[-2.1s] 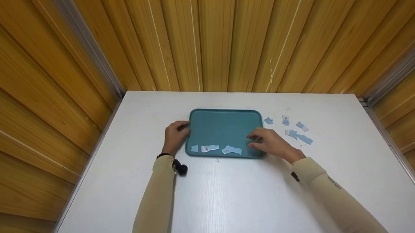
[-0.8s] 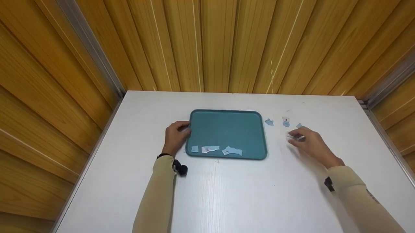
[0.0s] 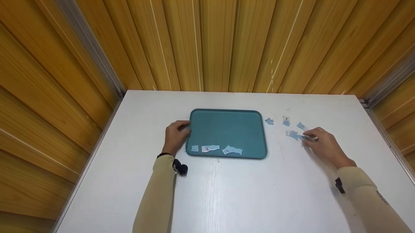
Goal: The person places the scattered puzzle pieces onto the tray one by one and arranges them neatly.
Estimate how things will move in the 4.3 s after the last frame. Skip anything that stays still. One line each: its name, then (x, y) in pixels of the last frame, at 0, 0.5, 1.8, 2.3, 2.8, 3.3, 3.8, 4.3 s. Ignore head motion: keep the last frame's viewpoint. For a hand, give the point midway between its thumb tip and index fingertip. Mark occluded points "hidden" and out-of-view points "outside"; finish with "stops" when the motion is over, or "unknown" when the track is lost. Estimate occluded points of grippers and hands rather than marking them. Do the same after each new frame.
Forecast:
elongated light blue puzzle piece: (305, 138) (305, 139) (304, 135) (296, 134) (285, 134) (276, 137) (266, 140) (259, 145)
right hand: (307, 141) (311, 143) (311, 141) (303, 139) (293, 139) (282, 141) (274, 145) (267, 149)

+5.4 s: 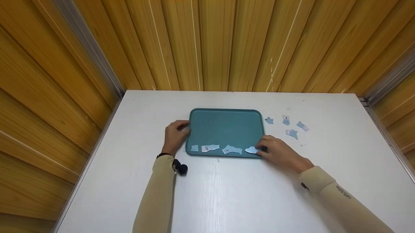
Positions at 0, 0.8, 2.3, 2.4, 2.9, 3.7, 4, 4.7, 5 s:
right hand: (259, 153) (259, 155) (284, 139) (287, 138) (296, 137) (299, 136) (298, 137) (298, 138) (294, 136)

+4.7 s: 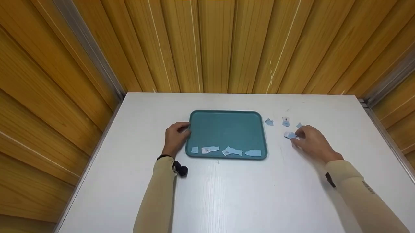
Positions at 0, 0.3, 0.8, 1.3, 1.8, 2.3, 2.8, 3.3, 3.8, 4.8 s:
wide blue puzzle piece with white end: (290, 135) (287, 135) (271, 133) (253, 134) (238, 135) (225, 136) (218, 136) (210, 137) (204, 139) (199, 141)
right hand: (297, 140) (294, 138) (279, 136) (260, 138) (245, 139) (232, 140) (224, 140) (217, 141) (210, 142) (205, 143)

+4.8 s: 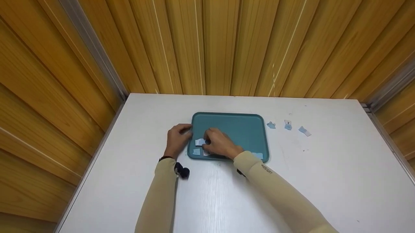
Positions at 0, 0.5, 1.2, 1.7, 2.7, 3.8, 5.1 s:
right hand: (207, 145) (207, 146) (214, 140) (226, 136) (259, 131) (303, 130) (310, 134)

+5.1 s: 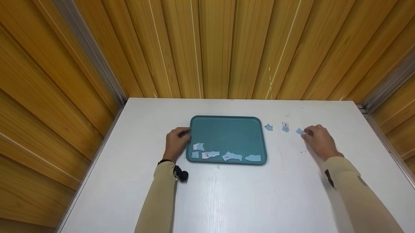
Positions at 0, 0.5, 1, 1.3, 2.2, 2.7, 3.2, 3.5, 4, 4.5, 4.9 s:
narrow blue puzzle piece with white end: (302, 132) (301, 133) (300, 134) (299, 132) (277, 125) (260, 126) (245, 130) (236, 133) (227, 136) (221, 140) (217, 144)
right hand: (307, 135) (306, 136) (306, 138) (304, 137) (282, 129) (265, 130) (250, 134) (241, 137) (232, 139) (226, 143) (221, 146)

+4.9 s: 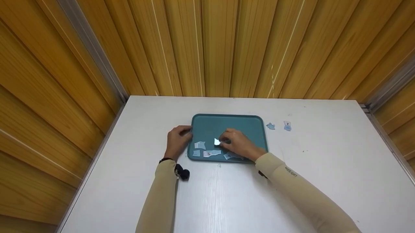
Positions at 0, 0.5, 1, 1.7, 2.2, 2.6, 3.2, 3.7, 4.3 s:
right hand: (223, 144) (219, 147) (218, 148) (219, 148) (228, 144) (240, 141) (259, 135) (277, 129) (289, 127)

